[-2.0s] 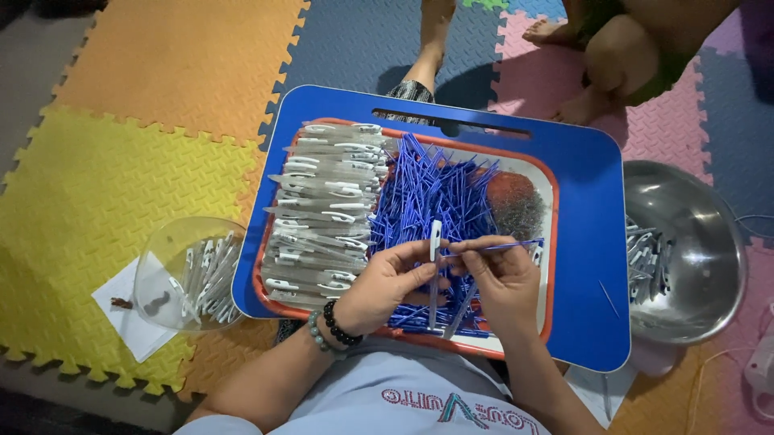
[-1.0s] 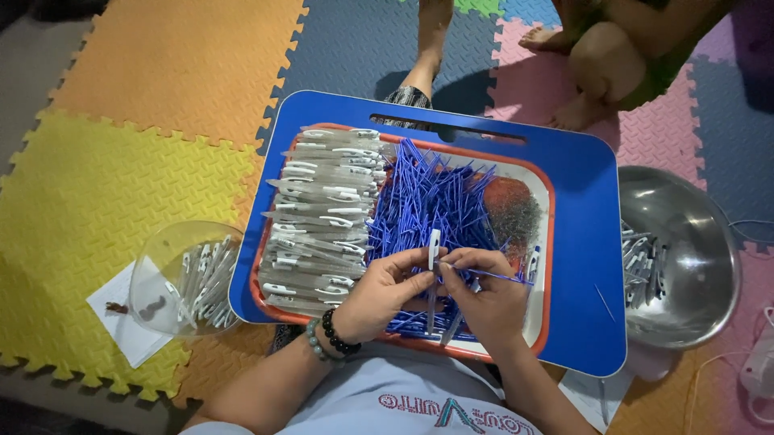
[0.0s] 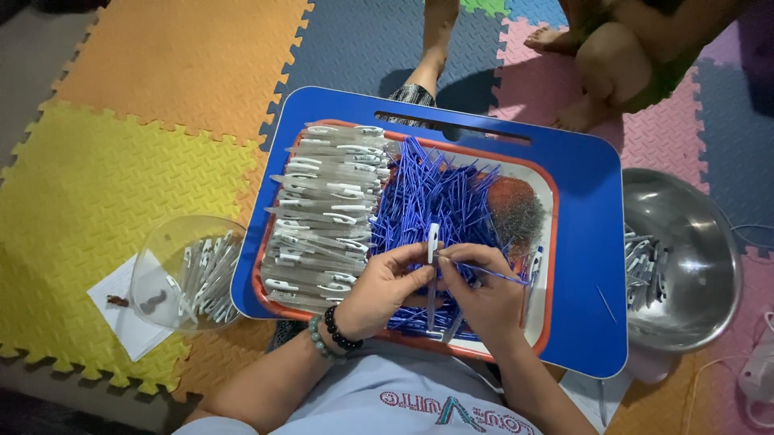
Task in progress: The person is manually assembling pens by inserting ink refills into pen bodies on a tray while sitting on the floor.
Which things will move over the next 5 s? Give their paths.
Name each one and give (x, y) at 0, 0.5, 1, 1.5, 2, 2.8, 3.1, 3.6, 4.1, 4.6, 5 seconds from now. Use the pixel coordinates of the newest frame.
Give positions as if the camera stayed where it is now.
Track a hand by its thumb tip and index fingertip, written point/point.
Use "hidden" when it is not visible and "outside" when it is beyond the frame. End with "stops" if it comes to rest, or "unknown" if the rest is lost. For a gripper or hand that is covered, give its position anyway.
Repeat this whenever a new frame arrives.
clear pen barrel with white clip: (432, 275) (432, 272) (427, 269) (414, 256) (424, 271) (427, 284) (415, 287) (415, 296) (407, 298) (421, 306) (406, 292)
blue ink refill: (486, 271) (466, 298) (487, 258) (485, 237) (487, 244) (492, 247) (511, 228) (450, 260) (460, 247) (469, 256) (467, 243)
left hand: (433, 269)/(440, 246) (433, 267)/(434, 243) (430, 261)/(435, 239) (413, 253)/(419, 230) (422, 282)/(439, 258) (422, 294)/(443, 269) (413, 293)/(433, 267) (421, 278)/(435, 271) (416, 286)/(429, 283) (429, 294)/(442, 296) (415, 277)/(425, 281)
right hand: (438, 259)/(451, 262) (432, 263)/(434, 265) (441, 254)/(456, 254) (444, 256)/(476, 211) (453, 239)/(449, 246) (461, 243)/(464, 251) (517, 207)/(519, 230) (465, 240)/(429, 242) (480, 228)/(468, 218) (484, 246)/(467, 247) (475, 238)/(460, 239)

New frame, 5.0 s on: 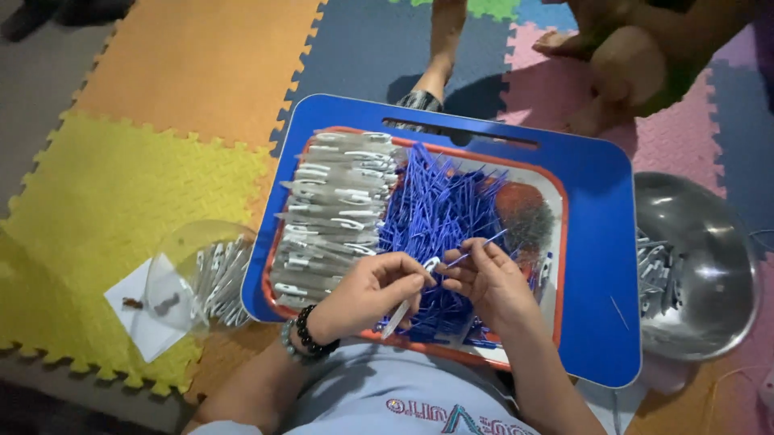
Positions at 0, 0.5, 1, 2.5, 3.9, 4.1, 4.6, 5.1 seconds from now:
clear pen barrel with white clip: (409, 298) (313, 217) hidden hidden hidden hidden hidden hidden
clear pen barrel with white clip: (467, 326) (467, 326) (467, 326) (430, 281) (426, 297) (427, 308) (413, 304) (409, 320)
blue ink refill: (473, 249) (575, 212) (584, 218) (494, 264) (482, 254) (482, 244) (461, 252) (459, 259)
left hand: (417, 283)/(428, 287) (321, 231)/(328, 217) (365, 240)/(378, 221) (434, 275)/(443, 254) (431, 289)/(445, 265) (427, 305)/(442, 279) (420, 285)/(434, 267) (424, 293)/(434, 287)
right hand: (480, 244)/(466, 245) (563, 211)/(565, 214) (583, 212)/(577, 207) (449, 266)/(459, 263) (457, 246)/(455, 251) (495, 227)/(485, 236) (468, 250)/(450, 244) (480, 242)/(457, 240)

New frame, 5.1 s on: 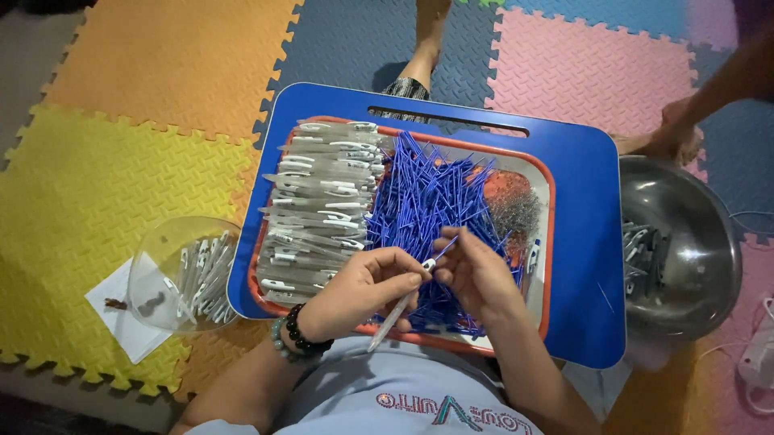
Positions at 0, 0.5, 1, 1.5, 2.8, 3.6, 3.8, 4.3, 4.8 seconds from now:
clear pen barrel with white clip: (402, 306) (398, 309) (342, 148) hidden hidden hidden hidden hidden hidden
clear pen barrel with white clip: (530, 268) (530, 268) (530, 268) (530, 258) (438, 268) (436, 267) (435, 265) (432, 266) (432, 274)
blue ink refill: (447, 247) (457, 244) (558, 202) (541, 237) (492, 244) (489, 258) (484, 268) (465, 289) (493, 231)
left hand: (415, 281)/(423, 275) (411, 284)/(423, 275) (323, 161)/(340, 156) (321, 163)/(337, 149) (436, 274)/(444, 244) (434, 273)/(438, 243) (434, 272)/(437, 241) (430, 270)/(432, 241) (432, 278)/(439, 247)
right hand: (468, 229)/(445, 228) (474, 229)/(461, 230) (553, 200)/(549, 206) (522, 258)/(541, 239) (468, 248)/(469, 243) (443, 256)/(456, 256) (438, 254)/(449, 257) (433, 257)/(434, 262) (467, 234)/(457, 224)

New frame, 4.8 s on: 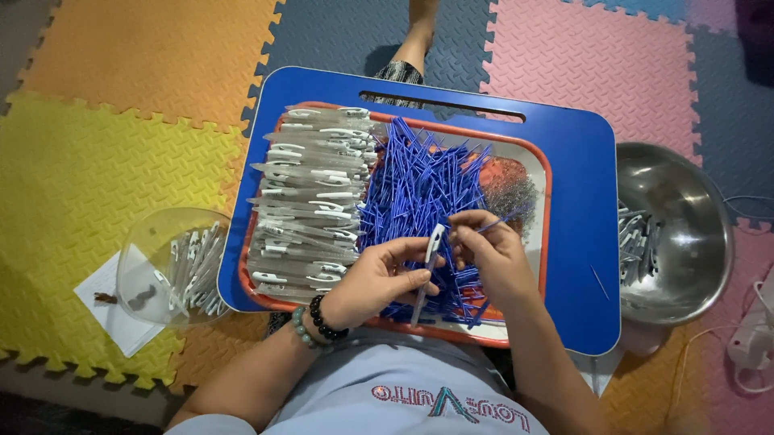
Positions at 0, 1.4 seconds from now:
clear pen barrel with white clip: (427, 274) (398, 290)
blue ink refill: (490, 225) (458, 231)
left hand: (428, 274)/(434, 241) (396, 289)/(413, 255)
right hand: (463, 228)/(453, 218) (438, 223)/(431, 231)

